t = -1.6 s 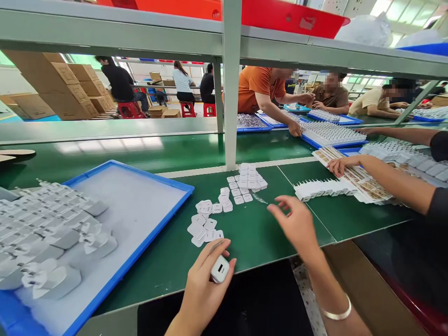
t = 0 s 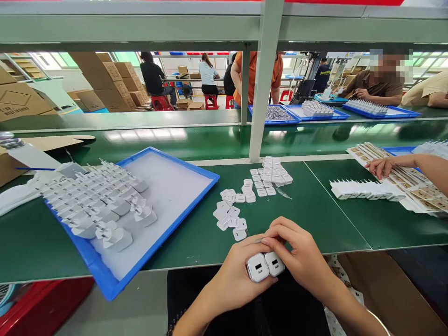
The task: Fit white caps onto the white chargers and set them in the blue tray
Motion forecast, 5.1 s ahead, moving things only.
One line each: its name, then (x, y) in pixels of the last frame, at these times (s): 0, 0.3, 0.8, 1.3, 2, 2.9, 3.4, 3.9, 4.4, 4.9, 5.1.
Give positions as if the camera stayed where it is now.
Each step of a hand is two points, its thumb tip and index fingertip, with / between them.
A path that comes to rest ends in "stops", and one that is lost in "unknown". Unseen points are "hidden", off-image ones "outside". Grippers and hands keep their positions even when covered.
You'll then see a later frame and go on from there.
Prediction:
white USB charger: (274, 263) (272, 258) (265, 246) (267, 245) (268, 248) (269, 251) (271, 253) (272, 255) (271, 253) (268, 254) (270, 266)
white printed cap: hidden (268, 235) (284, 235) (269, 244) (270, 249) (271, 252) (273, 254) (274, 255) (273, 254) (269, 254) (271, 266)
white printed cap: hidden (258, 238) (251, 232) (250, 235) (252, 238) (252, 239) (253, 241) (254, 243) (253, 243) (254, 239) (257, 245)
left hand: (274, 279)/(283, 258) (273, 273)/(283, 247) (267, 254)/(269, 232) (264, 252)/(268, 230) (264, 256)/(269, 235) (270, 259)/(272, 237) (269, 261)/(273, 238) (270, 262)/(272, 239) (268, 262)/(272, 239) (271, 263)/(272, 242) (272, 275)/(277, 249)
right hand: (268, 237)/(264, 248) (272, 233)/(269, 237) (286, 238)/(287, 228) (274, 242)/(280, 258) (274, 247)/(282, 269) (276, 253)/(281, 271) (279, 253)/(285, 274) (279, 253)/(285, 274) (274, 251)/(286, 275) (264, 247)/(280, 261) (266, 241)/(265, 242)

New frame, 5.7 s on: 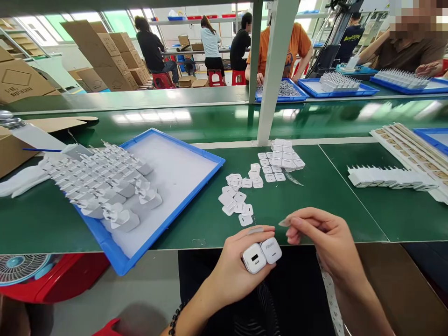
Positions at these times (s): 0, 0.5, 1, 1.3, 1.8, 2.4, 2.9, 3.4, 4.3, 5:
white USB charger: (254, 259) (254, 254) (257, 262) (257, 260) (258, 259) (257, 254) (256, 251) (259, 248) hidden hidden
white USB charger: (271, 250) (269, 242) (270, 242) (268, 241) (268, 240) (267, 237) (271, 240) (274, 240) hidden hidden
white printed cap: (272, 250) (271, 242) (272, 241) (270, 240) (270, 240) (269, 237) (273, 240) (275, 240) hidden hidden
white printed cap: (286, 222) (276, 270) (261, 262) (261, 261) (260, 259) (259, 254) (257, 251) (260, 249) hidden hidden
left hand: (273, 263)/(280, 237) (270, 252)/(272, 225) (271, 254)/(273, 228) (266, 251)/(272, 229) (264, 250)/(272, 227) (262, 245)/(272, 226) (271, 248)/(278, 227) (281, 253)/(279, 228) (177, 194)/(185, 195) (174, 173)/(182, 174)
right hand: (291, 220)/(286, 222) (275, 268)/(284, 273) (264, 260)/(277, 279) (263, 255)/(276, 278) (262, 254)/(275, 277) (258, 248)/(274, 270) (262, 247)/(280, 231) (252, 248)/(270, 220) (273, 230)/(258, 225) (416, 193)/outside

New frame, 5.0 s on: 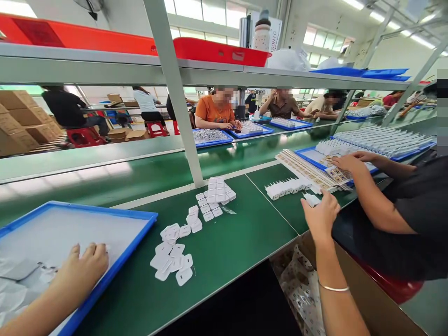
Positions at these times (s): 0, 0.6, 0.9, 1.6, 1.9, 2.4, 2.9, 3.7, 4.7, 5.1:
white USB charger: (311, 200) (265, 199) (264, 198) (223, 272) (228, 269) (212, 310) (198, 311) (192, 319) (195, 322) (196, 321)
white USB charger: (272, 192) (273, 191) (269, 194) (225, 261) (231, 258) (231, 305) (218, 296) (206, 290) (208, 293) (209, 294)
white printed cap: hidden hidden hidden (216, 254) (224, 252) (224, 259) (223, 270) (216, 293) stops
white printed cap: hidden hidden hidden hidden hidden hidden (200, 278) (188, 285) (192, 286) (193, 287)
left hand: (87, 261)/(102, 256) (151, 270)/(172, 249) (181, 273)/(189, 248) (220, 277)/(224, 245) (224, 271)/(233, 251) (227, 329)/(238, 307) (217, 319)/(221, 281) (209, 300)/(207, 274) (210, 306)/(208, 278) (212, 305)/(210, 279)
right hand: (303, 199)/(320, 190) (264, 203)/(269, 200) (263, 201)/(272, 188) (222, 275)/(216, 248) (223, 278)/(226, 233) (210, 278)/(214, 277) (224, 264)/(223, 271) (221, 285)/(230, 307) (220, 286)/(232, 310) (222, 284)/(231, 313)

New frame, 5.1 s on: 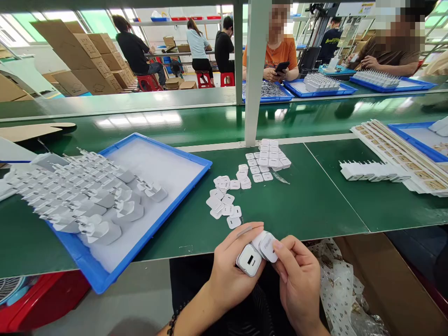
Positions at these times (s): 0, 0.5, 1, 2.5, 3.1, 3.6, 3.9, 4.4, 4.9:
white USB charger: (262, 244) (262, 244) (260, 248) (257, 236) stops
white printed cap: (270, 247) (265, 245) (261, 248) (259, 235) stops
white printed cap: (246, 231) (243, 229) (241, 232) (263, 265) (250, 254) (248, 256) (249, 256) (251, 255) (246, 252)
left hand: (262, 252)/(266, 232) (270, 255)/(267, 234) (266, 259)/(263, 236) (254, 245)/(255, 223) (249, 246)/(255, 222) (249, 246)/(253, 224) (249, 247)/(253, 225) (250, 246)/(254, 223) (254, 243)/(253, 224)
right hand: (275, 241)/(281, 267) (270, 240)/(284, 260) (247, 252)/(270, 253) (265, 263)/(269, 267) (255, 248)/(258, 263) (253, 249)/(261, 270) (252, 249)/(260, 268) (252, 248)/(262, 270) (246, 250)/(262, 260)

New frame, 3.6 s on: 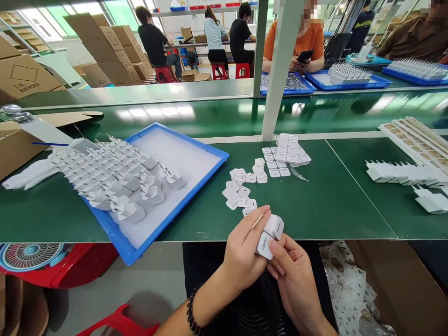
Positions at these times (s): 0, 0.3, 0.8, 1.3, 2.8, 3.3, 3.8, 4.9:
white USB charger: (265, 245) (265, 245) (267, 244) (263, 241) hidden hidden (187, 164) (187, 164)
white USB charger: (274, 227) (273, 227) (275, 225) (274, 225) hidden hidden (192, 166) (192, 166)
white USB charger: (430, 201) (430, 201) (430, 201) (430, 201) (430, 201) (376, 190) (360, 165) (250, 238)
white USB charger: hidden hidden hidden hidden (390, 165) (390, 165) (379, 162) (269, 237)
right hand: (272, 239)/(278, 261) (270, 239)/(277, 258) (271, 238)/(279, 260) (264, 240)/(278, 251) (329, 218)/(327, 223) (378, 191)/(384, 195) (355, 167)/(382, 154) (268, 189)/(261, 187)

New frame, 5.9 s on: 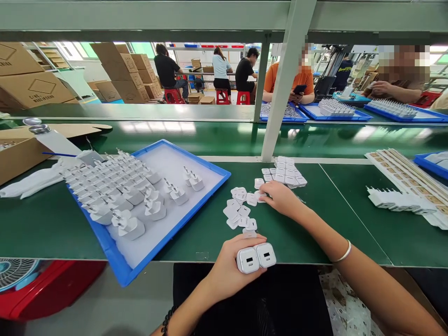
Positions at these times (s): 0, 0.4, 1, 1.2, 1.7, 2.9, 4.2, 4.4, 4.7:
white USB charger: (248, 259) (248, 258) (245, 260) (244, 260) (216, 242) (234, 264) (241, 279) (243, 282) (245, 281)
white USB charger: (265, 255) (265, 254) (263, 257) (261, 257) (232, 232) (251, 251) (256, 263) (258, 265) (261, 264)
white printed cap: hidden hidden hidden (237, 191) (245, 189) (273, 230) (263, 264) (264, 267) (267, 267)
left hand: (266, 270)/(269, 243) (267, 271)/(269, 242) (266, 273)/(268, 244) (266, 273)/(268, 244) (239, 244)/(238, 224) (252, 258)/(252, 233) (253, 266)/(257, 240) (254, 268)/(259, 243) (256, 270)/(260, 244)
right hand: (261, 197)/(261, 198) (252, 204)/(250, 194) (241, 197)/(239, 191) (237, 200)/(237, 191) (238, 195)/(243, 191) (269, 232)/(265, 222) (264, 265)/(277, 272) (265, 269)/(280, 275) (265, 264)/(281, 274)

